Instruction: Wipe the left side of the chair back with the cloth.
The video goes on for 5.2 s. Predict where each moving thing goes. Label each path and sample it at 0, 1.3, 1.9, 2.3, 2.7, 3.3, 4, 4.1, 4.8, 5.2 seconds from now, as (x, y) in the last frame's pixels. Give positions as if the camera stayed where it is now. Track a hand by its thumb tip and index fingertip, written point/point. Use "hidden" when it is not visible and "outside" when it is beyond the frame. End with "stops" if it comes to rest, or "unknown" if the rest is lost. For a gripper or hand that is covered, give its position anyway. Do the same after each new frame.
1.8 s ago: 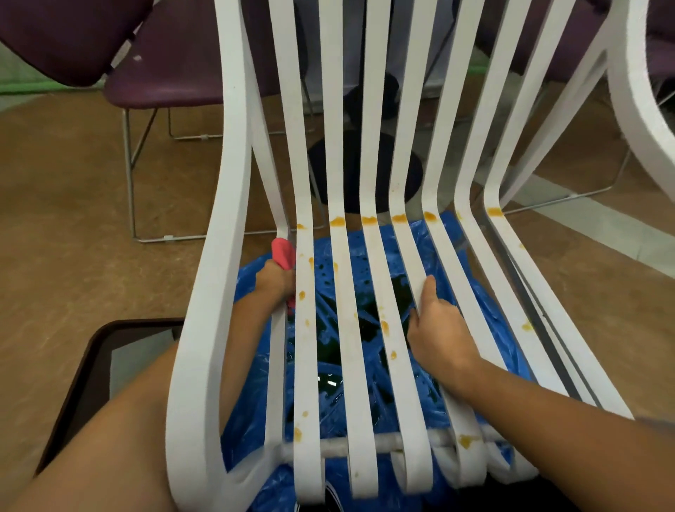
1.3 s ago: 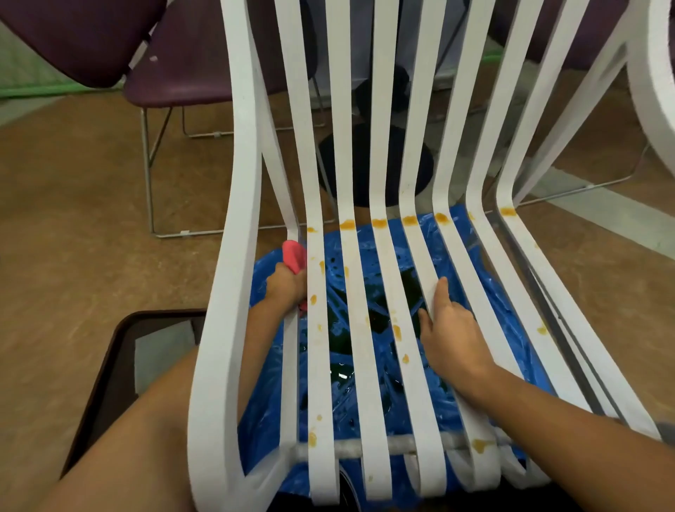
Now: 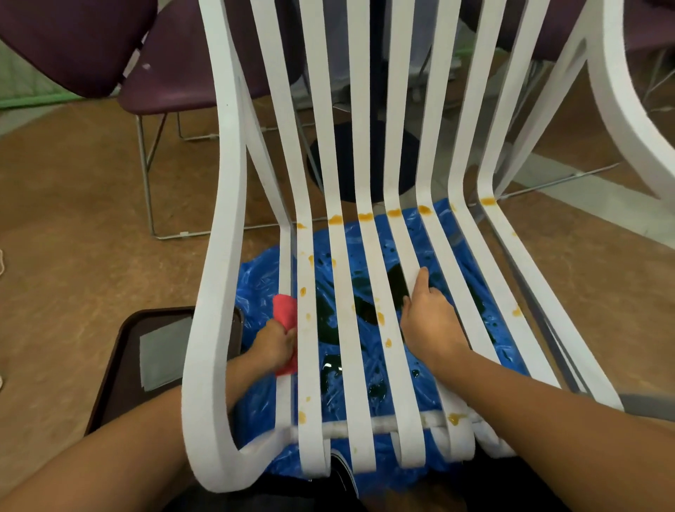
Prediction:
pink cloth: (286, 322) (284, 252) (286, 350) (282, 376) (282, 297) (284, 233) (284, 305) (283, 327) (163, 337) outside
left hand: (299, 330)/(290, 336) (283, 254)/(284, 263) (307, 350)/(297, 368) (306, 383)/(299, 404) (300, 299)/(297, 315) (302, 235)/(295, 242) (299, 295)/(302, 304) (303, 323)/(306, 345) (154, 317)/(182, 325) (6, 281)/(15, 299)
right hand: (409, 295)/(429, 264) (409, 294)/(423, 265) (411, 297)/(428, 267) (410, 296)/(428, 267) (409, 297)/(426, 266) (406, 296)/(419, 267) (408, 296)/(423, 269) (408, 296)/(423, 269) (404, 293)/(422, 274) (434, 290)/(422, 288)

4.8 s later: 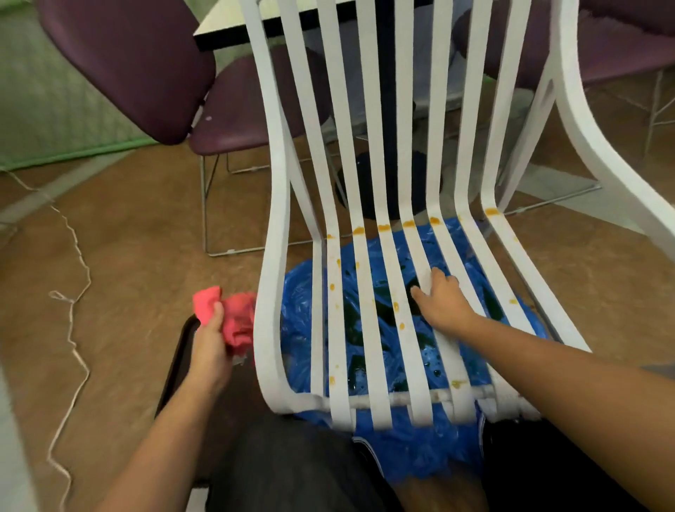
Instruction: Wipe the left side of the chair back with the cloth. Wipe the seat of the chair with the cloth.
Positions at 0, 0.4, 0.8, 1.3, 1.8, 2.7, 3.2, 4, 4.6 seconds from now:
pink cloth: (228, 316) (186, 259) (413, 322) (367, 358) (326, 350) (340, 252) (332, 237) (332, 340) (338, 266)
left hand: (223, 300)/(241, 308) (187, 242)/(204, 243) (416, 314)/(413, 297) (318, 241)/(327, 252) (276, 239)/(262, 238) (281, 232)/(274, 245) (292, 259)/(270, 248) (284, 268)/(272, 247) (290, 257)/(272, 245)
right hand: (413, 286)/(430, 272) (431, 276)/(424, 277) (442, 271)/(378, 312) (373, 305)/(355, 329) (317, 431)/(308, 372) (310, 290)/(318, 248) (314, 266)/(320, 234) (316, 389)/(319, 338) (312, 307)/(318, 265)

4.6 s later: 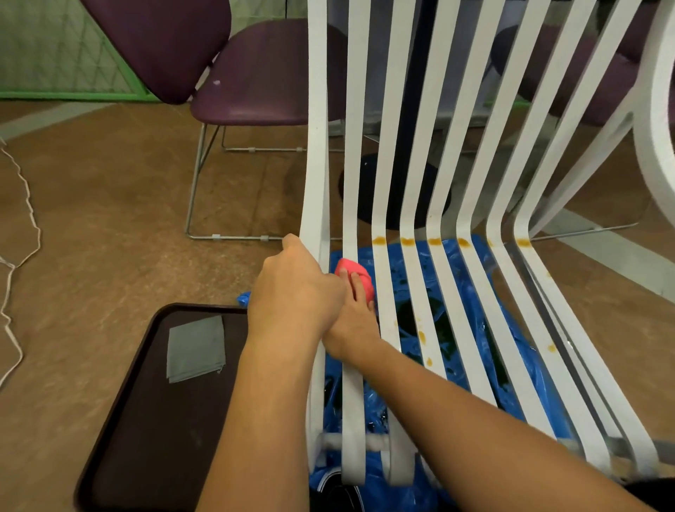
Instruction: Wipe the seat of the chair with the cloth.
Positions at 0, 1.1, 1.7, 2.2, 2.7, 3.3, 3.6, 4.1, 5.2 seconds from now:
pink cloth: (356, 278) (347, 316) (347, 403) (353, 294) (348, 234) (348, 256) (348, 322) (353, 420) (351, 291)
left hand: (327, 269)/(303, 249) (316, 281)/(303, 257) (318, 280)/(306, 255) (327, 260)/(302, 252) (322, 266)/(307, 246) (334, 258)/(307, 246) (320, 265)/(304, 248) (321, 266)/(305, 246) (323, 255)/(305, 242)
right hand: (320, 321)/(333, 274) (328, 364)/(333, 310) (323, 457)/(344, 385) (318, 350)/(357, 297) (333, 278)/(355, 234) (329, 296)/(360, 260) (340, 370)/(360, 315) (328, 478)/(354, 429) (327, 342)/(357, 286)

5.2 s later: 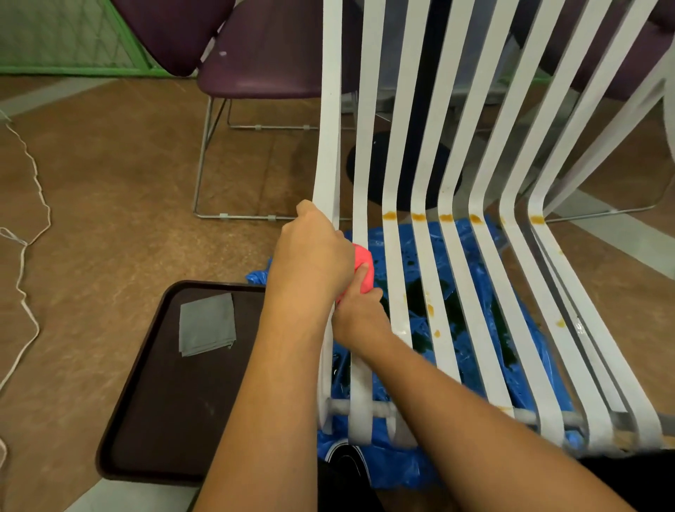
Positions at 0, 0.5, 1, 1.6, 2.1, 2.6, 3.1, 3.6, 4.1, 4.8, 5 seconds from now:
pink cloth: (362, 268) (357, 205) (358, 210) (370, 300) (402, 292) (386, 328) (379, 268) (375, 213) (377, 228) (383, 282) (382, 259)
right hand: (338, 318)/(368, 263) (341, 236)/(370, 202) (332, 245)/(354, 221) (373, 305)/(370, 306) (394, 323)/(408, 281) (373, 332)/(402, 303) (371, 269)/(403, 250) (361, 220)/(392, 202) (346, 240)/(394, 214) (353, 291)/(388, 275) (357, 262)/(387, 251)

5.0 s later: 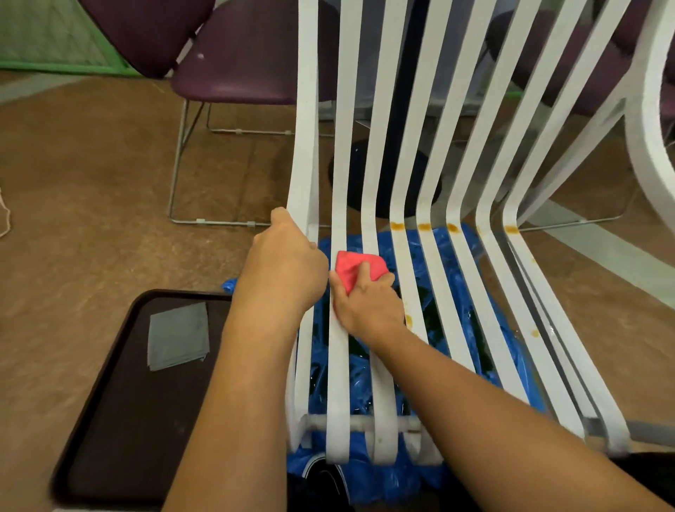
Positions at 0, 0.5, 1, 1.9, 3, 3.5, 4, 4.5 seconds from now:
pink cloth: (360, 269) (357, 214) (361, 247) (367, 271) (366, 264) (373, 366) (376, 442) (377, 443)
left hand: (311, 240)/(294, 220) (309, 238)/(295, 226) (308, 243)/(293, 226) (312, 232)/(292, 222) stops
right hand: (333, 273)/(365, 261) (339, 218)/(361, 213) (348, 255)/(365, 242) (360, 287)/(366, 279) (360, 286)/(374, 255) (362, 388)/(377, 348) (353, 465)/(367, 423) (357, 454)/(375, 417)

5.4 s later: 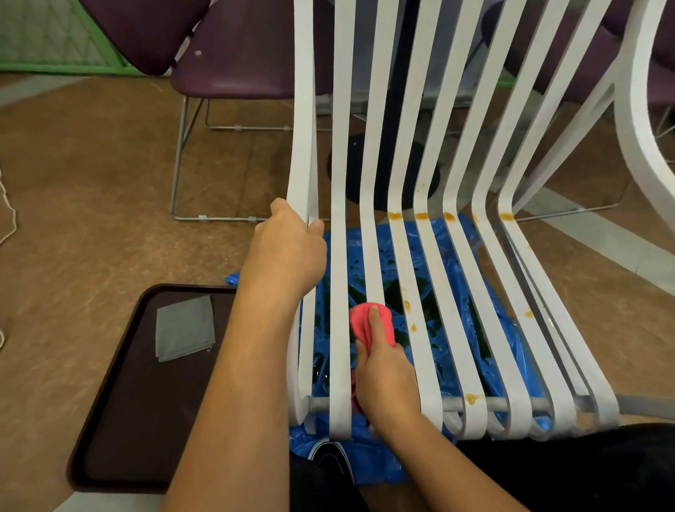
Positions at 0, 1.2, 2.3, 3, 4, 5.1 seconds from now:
pink cloth: (371, 327) (364, 214) (377, 329) (387, 384) (383, 395) (458, 360)
left hand: (317, 216)/(297, 215) (315, 222)/(295, 211) (311, 224)/(294, 201) stops
right hand: (363, 337)/(377, 304) (361, 245)/(368, 202) (373, 364)/(385, 311) (375, 418)/(399, 360) (382, 416)/(390, 378) (455, 361)/(463, 313)

